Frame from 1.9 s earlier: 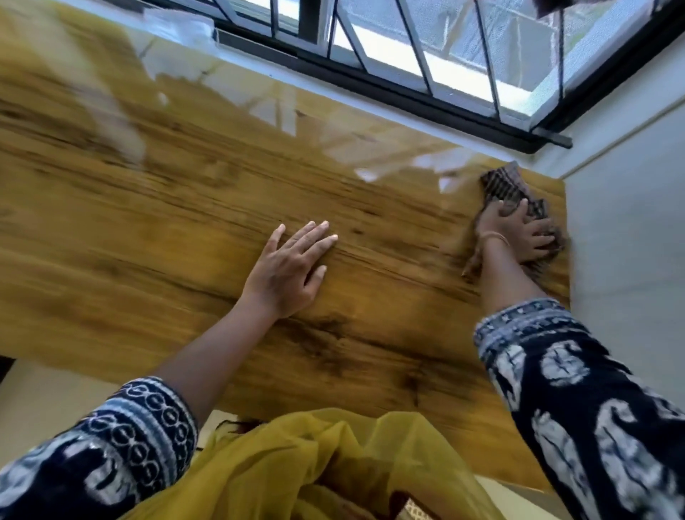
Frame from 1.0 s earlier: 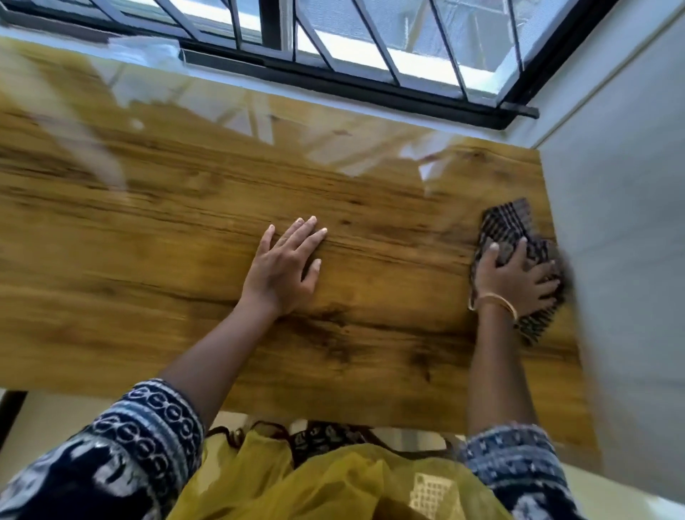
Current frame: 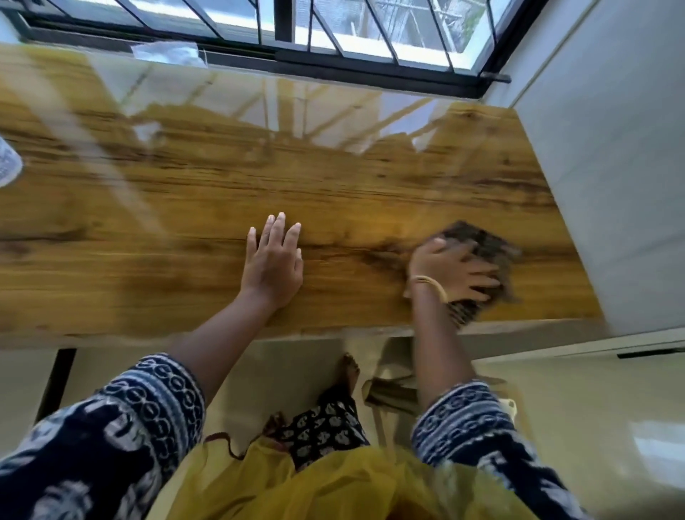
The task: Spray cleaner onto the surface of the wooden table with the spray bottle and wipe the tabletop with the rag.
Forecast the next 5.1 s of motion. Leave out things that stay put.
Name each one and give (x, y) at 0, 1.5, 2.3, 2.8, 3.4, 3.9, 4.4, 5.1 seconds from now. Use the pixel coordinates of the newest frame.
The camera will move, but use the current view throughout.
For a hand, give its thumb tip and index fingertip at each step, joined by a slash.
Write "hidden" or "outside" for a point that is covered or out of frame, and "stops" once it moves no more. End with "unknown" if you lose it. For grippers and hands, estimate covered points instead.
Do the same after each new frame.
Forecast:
dark checkered rag: (471, 268) (461, 116) (458, 120) (362, 104) (171, 79) (28, 65) (187, 84) (67, 106)
left hand: (295, 252)/(293, 225) (383, 109)/(380, 93) (371, 116)/(371, 100) (252, 103)/(246, 86) (67, 78)/(46, 62) (56, 83)/(26, 62) (55, 79)/(38, 68) (65, 154)/(59, 143)
right hand: (441, 243)/(471, 249) (422, 91)/(428, 107) (439, 86)/(440, 105) (334, 73)/(340, 91) (116, 48)/(139, 63) outside/(7, 53) (156, 62)/(160, 64) (55, 124)/(43, 111)

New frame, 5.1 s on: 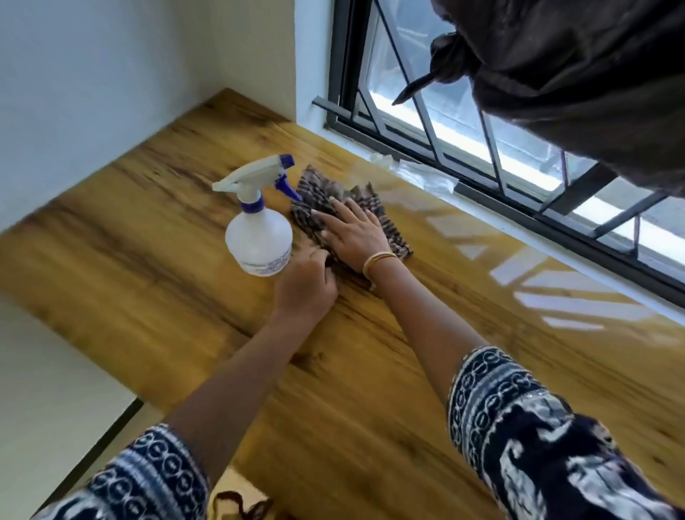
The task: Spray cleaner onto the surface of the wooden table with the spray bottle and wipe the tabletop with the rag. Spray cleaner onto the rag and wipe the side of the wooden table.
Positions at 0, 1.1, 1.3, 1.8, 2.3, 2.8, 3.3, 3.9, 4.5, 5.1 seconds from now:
dark checkered rag: (346, 218) (418, 261) (370, 235) (281, 220) (352, 263) (276, 284) (398, 432) (81, 324) (128, 223) (231, 154)
white spray bottle with blue trigger: (256, 222) (218, 167) (179, 141) (160, 143) (155, 142) (155, 142) (155, 142) (155, 142) (155, 142) (163, 143)
left hand: (326, 267)/(324, 250) (213, 143)/(209, 147) (167, 113)/(164, 114) (153, 120)/(146, 118) (150, 209)/(116, 181) (144, 292)/(137, 262) (133, 383)/(135, 350) outside/(12, 323) (27, 205)/(50, 197) (179, 106)/(161, 106)
right hand: (330, 231)/(324, 212) (383, 250)/(400, 237) (335, 224)/(355, 211) (264, 226)/(278, 207) (311, 244)/(341, 234) (249, 295)/(274, 269) (361, 414)/(384, 386) (26, 330)/(56, 308) (175, 205)/(101, 192) (258, 135)/(223, 124)

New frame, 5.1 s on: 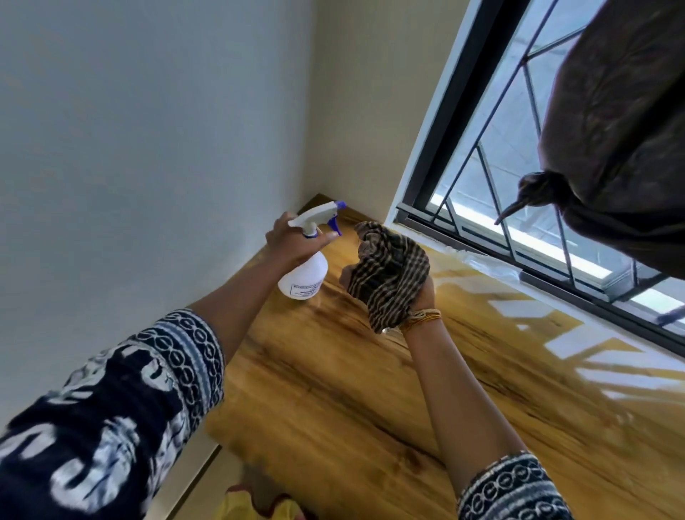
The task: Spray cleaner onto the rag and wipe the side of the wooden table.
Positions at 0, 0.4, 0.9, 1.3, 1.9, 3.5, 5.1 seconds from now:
dark checkered rag: (386, 274) (392, 269) (393, 276) (393, 281) (381, 285) (333, 467) hidden
white spray bottle with blue trigger: (306, 257) (300, 285) (298, 296) (294, 295) (282, 279) stops
left hand: (335, 233)/(305, 226) (341, 255)/(339, 245) (332, 276)/(340, 276) (325, 272)/(343, 260) (320, 268)/(332, 256) (235, 395)/(216, 358) (198, 436)/(206, 412)
right hand: (408, 258)/(386, 252) (412, 247)/(392, 241) (412, 257)/(394, 251) (414, 262)/(393, 256) (402, 269)/(383, 263) (372, 451)/(337, 440) unknown

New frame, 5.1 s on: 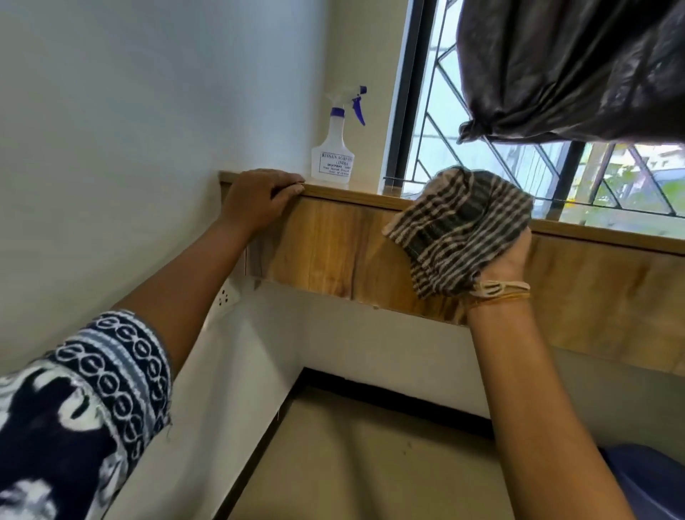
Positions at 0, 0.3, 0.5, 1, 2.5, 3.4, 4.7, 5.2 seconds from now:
dark checkered rag: hidden (503, 246) (465, 260) (320, 257) (378, 225) (264, 217) (376, 292) (270, 212)
left hand: (298, 185)/(301, 176) (284, 190)/(299, 174) (265, 178)/(282, 167) (263, 192)/(274, 179) (258, 259)/(231, 244) (217, 275)/(264, 279) (221, 281)/(266, 283) (228, 273)/(253, 276)

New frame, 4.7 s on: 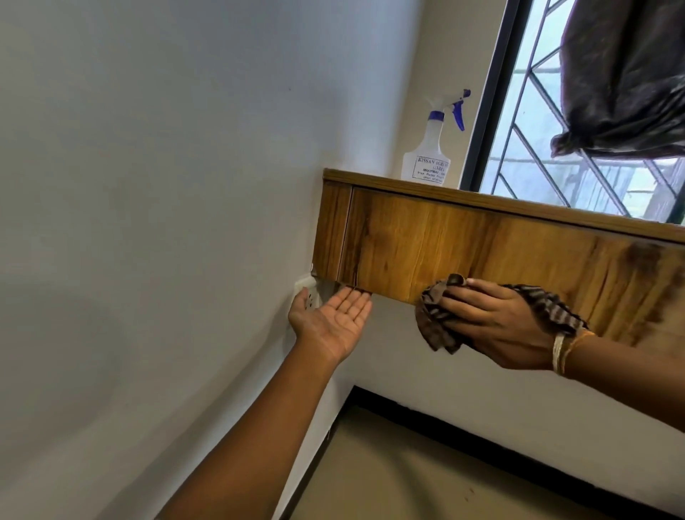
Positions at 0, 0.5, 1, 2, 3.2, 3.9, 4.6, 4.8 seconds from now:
dark checkered rag: (487, 311) (370, 214) (509, 226) (438, 211) outside outside (601, 297) (501, 270)
left hand: (314, 284)/(356, 290) (321, 276)/(342, 282) (414, 293)/(355, 227) (403, 293)/(351, 229) (536, 222)/(547, 191) (456, 202)/(462, 187) (398, 204)/(411, 176) (395, 206)/(404, 173)
right hand: (461, 330)/(441, 309) (353, 231)/(348, 214) (468, 218)/(483, 183) (400, 191)/(417, 184) outside (657, 302)/outside (564, 286)/(607, 257) (467, 262)/(485, 228)

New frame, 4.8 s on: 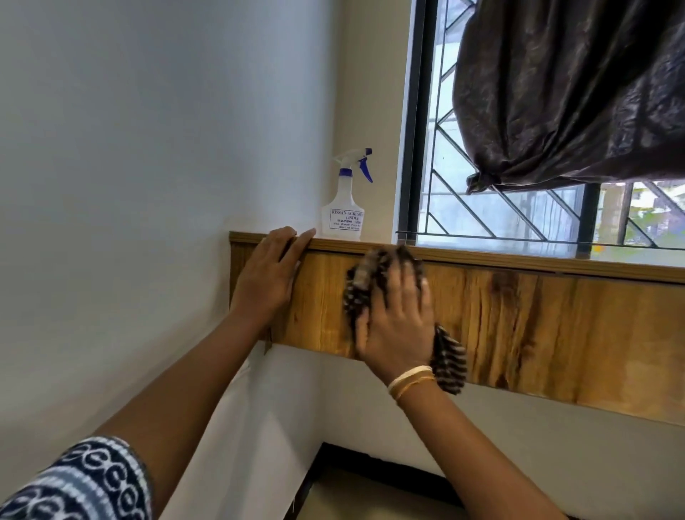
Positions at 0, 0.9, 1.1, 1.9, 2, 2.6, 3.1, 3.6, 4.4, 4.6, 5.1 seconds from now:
dark checkered rag: (398, 311) (469, 349) (435, 348) (661, 310) outside outside outside (593, 370) outside outside (630, 309)
left hand: (296, 260)/(303, 230) (376, 281)/(355, 238) (410, 285)/(395, 241) (494, 277)/(471, 251) (506, 275)/(478, 253) (533, 270)/(528, 250) (534, 271)/(534, 250) (530, 268)/(534, 247) (533, 269)/(539, 249) (535, 267)/(541, 249) (529, 267)/(534, 252)
right hand: (366, 306)/(380, 273) (422, 348)/(435, 309) (430, 348)/(428, 314) (633, 265)/(647, 258) outside outside outside (559, 368)/(586, 327) (683, 362)/outside (647, 310)/outside (585, 275)/(613, 260)

